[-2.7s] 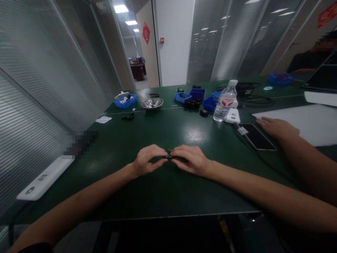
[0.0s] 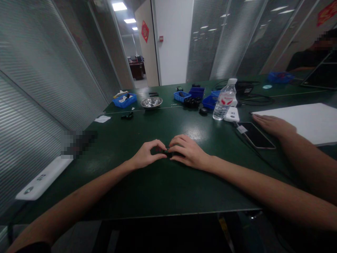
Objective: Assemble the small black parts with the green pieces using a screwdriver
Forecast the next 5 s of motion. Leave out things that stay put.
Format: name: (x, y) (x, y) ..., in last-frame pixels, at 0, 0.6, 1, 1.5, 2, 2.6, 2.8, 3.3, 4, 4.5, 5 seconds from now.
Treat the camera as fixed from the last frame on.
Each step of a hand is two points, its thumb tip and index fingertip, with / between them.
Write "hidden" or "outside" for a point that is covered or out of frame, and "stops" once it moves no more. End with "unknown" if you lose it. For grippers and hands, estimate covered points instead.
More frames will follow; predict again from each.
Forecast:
left hand: (166, 158)/(166, 151) (165, 158)/(164, 153) (163, 154)/(163, 150) (165, 153)/(165, 151) (165, 154)/(165, 153) (166, 155)/(167, 153) (166, 155)/(168, 153) (165, 155)/(169, 153) (162, 148)/(167, 145) (160, 146)/(164, 140) (164, 157)/(167, 154)
right hand: (173, 159)/(170, 153) (174, 159)/(170, 148) (176, 151)/(173, 148) (174, 153)/(174, 151) (174, 155)/(174, 152) (174, 155)/(172, 152) (173, 155)/(173, 152) (173, 155)/(172, 152) (174, 151)/(173, 147) (175, 148)/(175, 145) (175, 149)/(175, 146)

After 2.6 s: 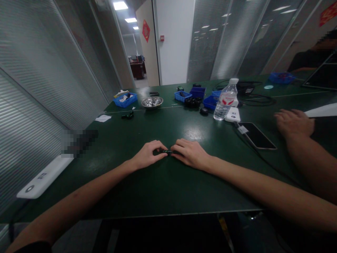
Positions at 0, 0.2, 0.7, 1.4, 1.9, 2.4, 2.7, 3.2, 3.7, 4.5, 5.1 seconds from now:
small black plastic housing: (168, 153) (168, 153) (168, 153) (167, 152) (167, 152) (167, 152) (167, 152) (167, 152) (143, 130) (112, 128) (112, 129)
small green circuit piece: (167, 151) (167, 151) hidden hidden hidden (168, 154) (166, 161) stops
left hand: (167, 155)/(168, 153) (167, 155)/(168, 153) (166, 155)/(170, 153) (163, 148)/(167, 145) (161, 146)/(165, 140) (165, 157)/(168, 154) (164, 165)/(168, 163) (163, 155)/(168, 148) (141, 132)/(141, 129) (113, 127)/(108, 124) (165, 165)/(168, 163)
right hand: (174, 155)/(173, 152) (174, 155)/(173, 152) (174, 155)/(173, 152) (174, 151)/(174, 147) stops

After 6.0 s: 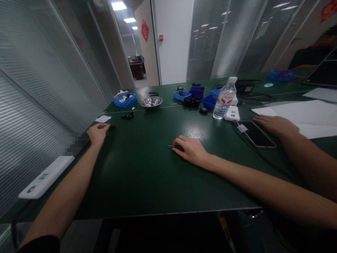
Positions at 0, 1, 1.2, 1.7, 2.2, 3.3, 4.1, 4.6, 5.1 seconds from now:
small black plastic housing: (112, 129) (112, 128) (113, 128) (112, 129) (112, 130) (168, 156) (168, 154) (167, 152) (168, 155)
left hand: (109, 126)/(106, 126) (112, 128)/(110, 127) (112, 128)/(110, 128) (112, 128)/(109, 129) (112, 129)/(109, 130) (166, 159)/(169, 152) (165, 158)/(167, 152) (164, 156)/(166, 151) (161, 161)/(164, 159)
right hand: (175, 150)/(175, 146) (174, 150)/(174, 146) (174, 150)/(174, 146) (174, 150)/(174, 147) (174, 151)/(174, 147) (176, 143)/(177, 143) (172, 156)/(172, 154) (172, 157)/(173, 153) (176, 154)/(173, 150)

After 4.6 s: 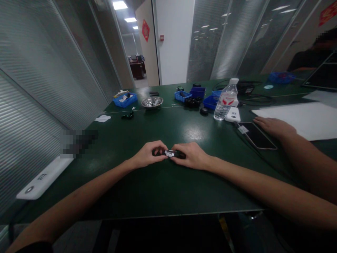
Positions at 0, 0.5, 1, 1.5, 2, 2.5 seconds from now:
small black plastic housing: (170, 154) (170, 157) (169, 169) (169, 167) (172, 170) (168, 160)
left hand: (166, 158)/(167, 152) (162, 163)/(166, 161) (162, 174)/(165, 173) (162, 173)/(165, 173) (163, 171)/(168, 173) (163, 163)/(167, 157)

